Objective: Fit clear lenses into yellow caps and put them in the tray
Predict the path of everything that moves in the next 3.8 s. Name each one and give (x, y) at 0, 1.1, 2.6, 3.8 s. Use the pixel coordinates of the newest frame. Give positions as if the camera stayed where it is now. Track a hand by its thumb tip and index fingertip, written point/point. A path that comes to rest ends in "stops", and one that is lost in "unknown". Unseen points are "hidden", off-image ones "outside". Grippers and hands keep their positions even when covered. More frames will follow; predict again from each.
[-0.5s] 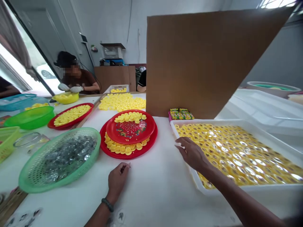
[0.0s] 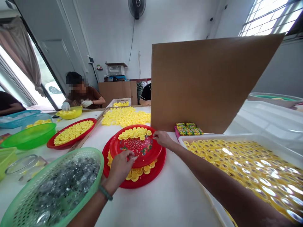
bunch of yellow caps: (143, 133) (144, 139) (166, 194) (169, 190)
left hand: (135, 156)/(134, 156) (144, 145)/(140, 135) (168, 213)/(163, 185) (128, 144)/(127, 134)
right hand: (155, 138)/(153, 138) (149, 144)/(144, 135) (175, 199)/(168, 192) (131, 142)/(133, 134)

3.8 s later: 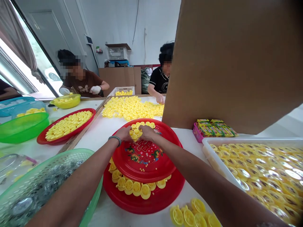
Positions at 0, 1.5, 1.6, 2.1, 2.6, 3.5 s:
bunch of yellow caps: (135, 133) outside outside (164, 224) stops
bunch of yellow caps: (144, 125) (144, 125) (144, 125) (144, 125) (145, 125) (148, 133)
left hand: (134, 144)/(132, 130) outside outside (139, 150)/(133, 133) (144, 133)/(142, 122) (146, 144)/(146, 129)
right hand: (138, 141)/(140, 130) outside outside (159, 149)/(162, 141) (146, 134)/(149, 124) (150, 141)/(149, 128)

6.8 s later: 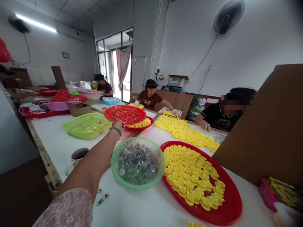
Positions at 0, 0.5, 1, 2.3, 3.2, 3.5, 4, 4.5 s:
red floral plate: (125, 114) (143, 120) (173, 130) stops
bunch of yellow caps: hidden outside outside outside outside (192, 224) (197, 225) (197, 225)

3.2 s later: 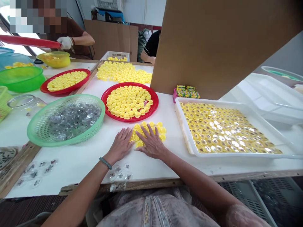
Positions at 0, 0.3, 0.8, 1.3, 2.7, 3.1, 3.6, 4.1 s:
left hand: (134, 141)/(132, 130) (127, 138)/(127, 128) (133, 144)/(138, 139) (143, 147)/(146, 145) (141, 155)/(147, 148) (147, 157)/(152, 155) (148, 153)/(151, 154) (156, 155)/(150, 154)
right hand: (136, 150)/(136, 132) (133, 147)/(133, 131) (140, 172)/(135, 170) (157, 153)/(154, 155) (156, 161)/(156, 152) (155, 159)/(152, 154) (155, 158)/(151, 158) (155, 158)/(151, 159)

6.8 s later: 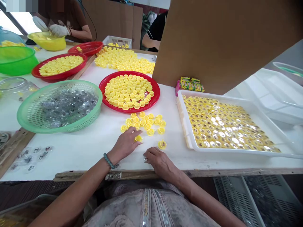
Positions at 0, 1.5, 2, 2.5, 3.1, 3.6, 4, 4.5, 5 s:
yellow cap: (138, 138) (143, 146) (142, 146) (146, 145) (161, 145) (162, 144) stops
clear printed lens: (146, 159) (144, 144) (143, 145) (146, 145) (162, 145) (163, 146) (164, 147) (164, 147) hidden
yellow cap: hidden hidden hidden (151, 132) (152, 132) (139, 137) (132, 137) stops
clear printed lens: hidden hidden hidden hidden hidden hidden hidden (143, 153) (145, 144)
left hand: (140, 141)/(143, 132) (144, 147)/(144, 146) (142, 146)/(144, 146) (145, 145)/(144, 144) (152, 135)/(156, 134) (142, 141)/(139, 136) (130, 135)/(132, 131) (134, 136)/(135, 135) (145, 146)/(145, 143)
right hand: (147, 161)/(147, 161) (148, 144)/(143, 145) (149, 145)/(145, 148) (145, 149)/(145, 145) (163, 149)/(163, 147) (146, 153)/(144, 153) (119, 165)/(110, 165) (142, 156)/(140, 147) (149, 144)/(147, 146)

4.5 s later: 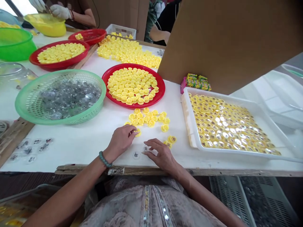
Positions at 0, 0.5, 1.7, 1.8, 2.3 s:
clear printed lens: (146, 149) (150, 141) (140, 131) stops
left hand: (138, 132)/(139, 131) (150, 142)/(149, 140) (132, 129)/(134, 129) (133, 130)/(135, 129) (132, 132)/(135, 129)
right hand: (146, 152)/(144, 143) (154, 141)/(151, 143) (138, 133)/(136, 130) (139, 134)/(137, 130) (142, 135)/(139, 131)

